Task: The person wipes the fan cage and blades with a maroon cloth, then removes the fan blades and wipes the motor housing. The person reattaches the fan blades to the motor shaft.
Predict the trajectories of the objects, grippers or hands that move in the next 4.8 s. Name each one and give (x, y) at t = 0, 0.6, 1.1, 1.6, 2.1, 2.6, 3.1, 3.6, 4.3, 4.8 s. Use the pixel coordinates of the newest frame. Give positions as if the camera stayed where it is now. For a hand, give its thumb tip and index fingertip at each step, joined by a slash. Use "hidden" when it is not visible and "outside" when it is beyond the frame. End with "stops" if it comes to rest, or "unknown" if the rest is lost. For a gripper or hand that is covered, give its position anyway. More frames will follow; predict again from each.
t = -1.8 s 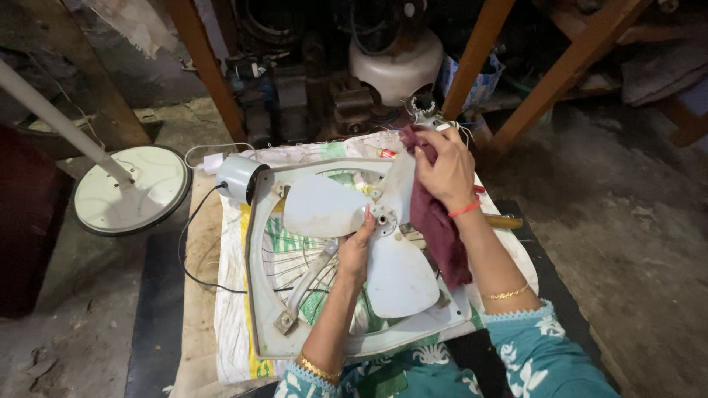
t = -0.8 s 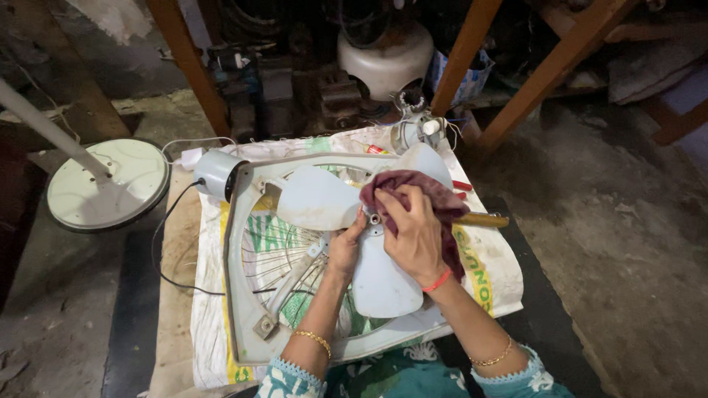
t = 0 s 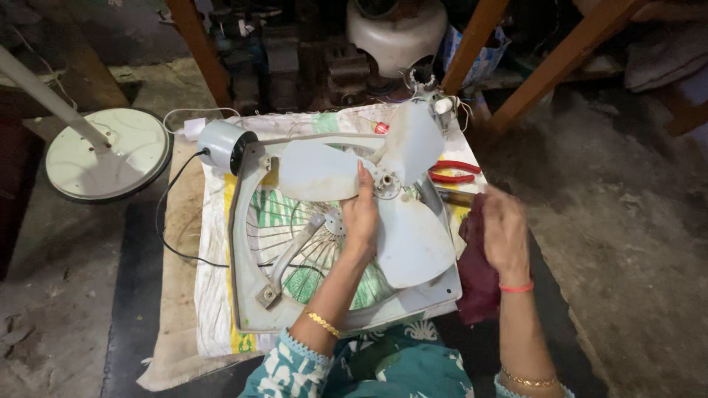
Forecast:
pale grey three-blade fan propeller: (386, 182) (442, 190) (446, 191) (420, 187) (341, 202) (342, 211) (339, 201) stops
maroon cloth: (478, 260) (495, 238) stops
grey square-framed fan cage: (334, 224) (342, 226) (337, 242) (252, 291) (38, 310) (58, 347) (103, 319) (112, 337) stops
metal fan motor with shaft: (434, 113) (434, 113) (434, 113) (434, 113) (434, 113) (434, 113) (434, 113) (434, 113) (415, 100) (423, 103)
left hand: (363, 172)/(366, 164) (333, 233)/(305, 227) (329, 262)/(311, 259) (195, 342)/(183, 315) (191, 182)/(175, 162) (204, 148)/(190, 131) (212, 179)/(199, 160) (309, 214)/(296, 192) (363, 201)/(349, 187) (361, 201)/(347, 186)
right hand: (475, 207)/(474, 198) (459, 203)/(447, 201) (457, 206)/(445, 202) (442, 201)/(443, 217) (373, 204)/(381, 211) (315, 222)/(316, 180) (314, 220)/(315, 179) (427, 95)/(468, 72) (423, 128)/(437, 100) (423, 140)/(445, 97)

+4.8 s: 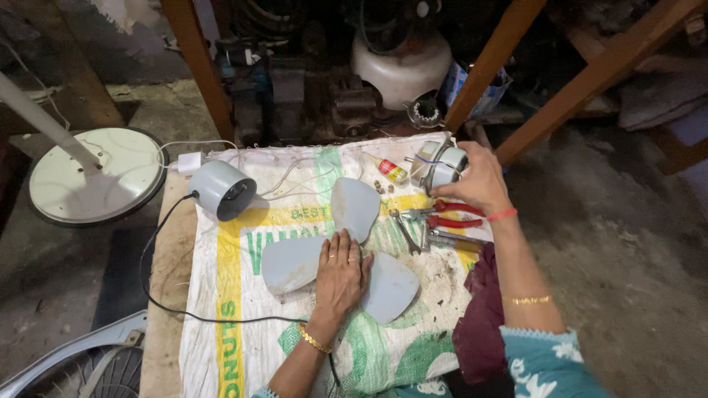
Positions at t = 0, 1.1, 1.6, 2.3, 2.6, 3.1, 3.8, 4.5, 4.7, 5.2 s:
pale grey three-blade fan propeller: (343, 250) (343, 250) (346, 258) (441, 283) (441, 282) (450, 277) (411, 261) (416, 263) (415, 264) (453, 256)
metal fan motor with shaft: (441, 167) (308, 212) (249, 220) (336, 238) (330, 234) (332, 239) (330, 235) (329, 234) (330, 236) (351, 251)
left hand: (368, 256)/(352, 239) (307, 242)/(271, 198) (288, 233)/(227, 201) (352, 261)/(316, 216) (351, 257)/(314, 213) (352, 265)/(313, 209) (342, 256)/(307, 204) (333, 264)/(309, 207) (340, 259)/(302, 204) (362, 279)/(342, 205)
right hand: (434, 192)/(456, 148) (340, 249)/(356, 156) (350, 294)/(363, 256) (453, 324)/(456, 264) (454, 323)/(456, 264) (458, 322)/(470, 252) (415, 295)/(443, 241) (419, 303)/(446, 242) (416, 303)/(445, 243) (448, 290)/(487, 239)

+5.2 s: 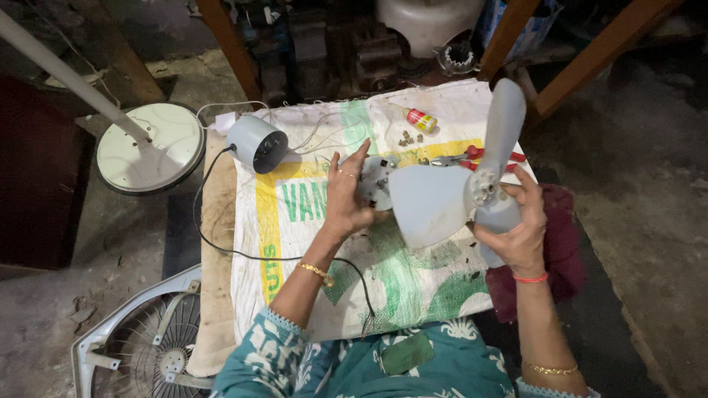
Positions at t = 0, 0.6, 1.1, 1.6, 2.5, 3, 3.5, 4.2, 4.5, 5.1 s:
pale grey three-blade fan propeller: (481, 190) (497, 177) (412, 185) (403, 192) (408, 186) (410, 185) (437, 183) (419, 219) (423, 219) (434, 212)
metal fan motor with shaft: (376, 182) (356, 175) (357, 170) (353, 175) (343, 204) (343, 204) (343, 204) (343, 204) (343, 204) (351, 186)
left hand: (389, 215)/(367, 141) (377, 191)/(363, 153) (373, 210)/(368, 182) (369, 213)/(371, 190) (371, 177)/(392, 159) (379, 184)/(401, 160) (467, 265)/(417, 172) (393, 324)/(383, 246) (352, 252)/(347, 226) (365, 163)/(364, 161)
right hand: (474, 222)/(516, 168) (477, 208)/(532, 158) (416, 218)/(447, 162) (406, 226)/(424, 168) (403, 223)/(434, 189) (401, 224)/(430, 192) (427, 230)/(441, 199) (436, 207)/(424, 191) (440, 213)/(431, 207) (450, 212)/(446, 205)

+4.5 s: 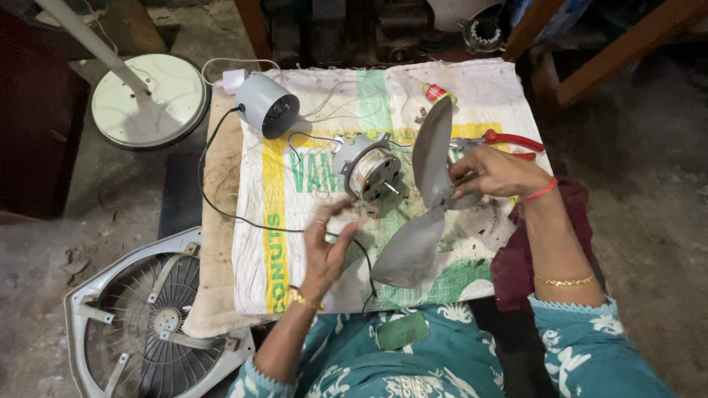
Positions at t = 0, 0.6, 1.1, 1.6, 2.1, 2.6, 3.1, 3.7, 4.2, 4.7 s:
pale grey three-blade fan propeller: (440, 201) (449, 195) (452, 188) (452, 190) (452, 190) (454, 186) (455, 186) (508, 168) (473, 163) (440, 174)
metal fan motor with shaft: (367, 168) (378, 159) (384, 152) (380, 155) (379, 153) (383, 156) (384, 157) (386, 151) (383, 153) (380, 153)
left hand: (366, 229)/(361, 201) (386, 137)/(384, 134) (402, 121)/(388, 131) (398, 122)/(383, 131) (396, 123)/(384, 130) (396, 124)/(388, 130) (396, 125)/(388, 131) (395, 122)/(387, 128) (392, 118)/(385, 117) (374, 114)/(361, 119)
right hand: (458, 197)/(449, 189) (465, 197)/(461, 189) (448, 182)/(457, 162) (416, 163)/(417, 156) (411, 161)/(417, 163) (468, 212)/(467, 170) (463, 204)/(466, 163) (494, 177)/(502, 149) (452, 179)/(469, 144) (439, 179)/(457, 130)

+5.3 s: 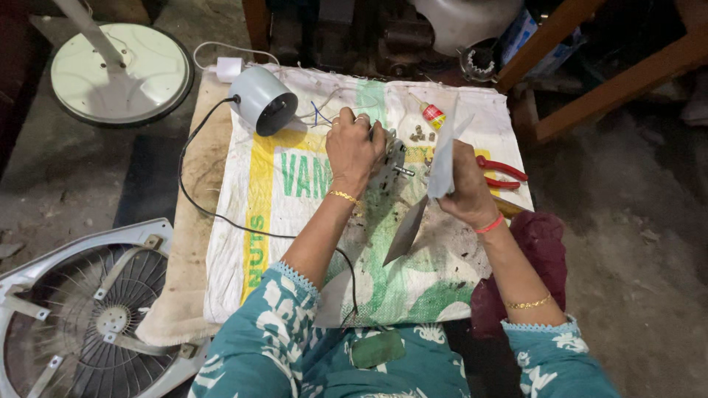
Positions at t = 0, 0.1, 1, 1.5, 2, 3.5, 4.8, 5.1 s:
pale grey three-blade fan propeller: (431, 190) (426, 192) (419, 183) (421, 173) (420, 166) (414, 175) (460, 192) (451, 199)
metal fan motor with shaft: (378, 161) (378, 159) (376, 166) (380, 156) (378, 156) (374, 140) (376, 173) (372, 175)
left hand: (380, 125)/(367, 126) (380, 124)/(368, 125) (374, 117)/(364, 127) (377, 108)/(367, 118) (377, 109)/(367, 117) (383, 117)/(368, 128) (368, 180)/(341, 172) (366, 184)/(336, 175)
right hand: (434, 184)/(440, 143) (432, 188)/(435, 148) (433, 179)/(424, 151) (435, 174)/(428, 140) (432, 172)/(427, 134) (429, 164)/(410, 151) (434, 193)/(466, 177) (440, 212)/(453, 188)

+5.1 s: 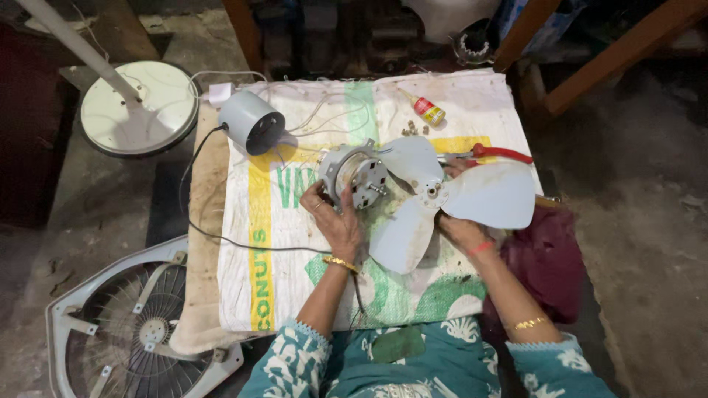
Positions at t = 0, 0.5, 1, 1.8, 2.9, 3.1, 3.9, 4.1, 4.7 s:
pale grey three-blade fan propeller: (433, 190) (434, 209) (434, 209) (434, 209) (434, 200) (434, 199) (469, 179) (467, 188) (474, 184)
metal fan motor with shaft: (354, 177) (356, 178) (347, 180) (374, 166) (341, 162) (346, 157) (389, 171) stops
left hand: (349, 187)/(321, 182) (351, 186)/(322, 181) (337, 192)/(316, 181) (321, 175)/(369, 160) (302, 163)/(346, 141) (309, 159)/(341, 141) (361, 174)/(373, 157) (369, 175)/(376, 159) (378, 177)/(370, 158)
right hand: (432, 204)/(440, 179) (458, 274)/(459, 259) (344, 211)/(357, 148) (363, 194)/(401, 126) (411, 237)/(414, 201) (413, 242)/(415, 197) (442, 223)/(442, 199) (441, 224)/(439, 216) (438, 215)/(432, 203)

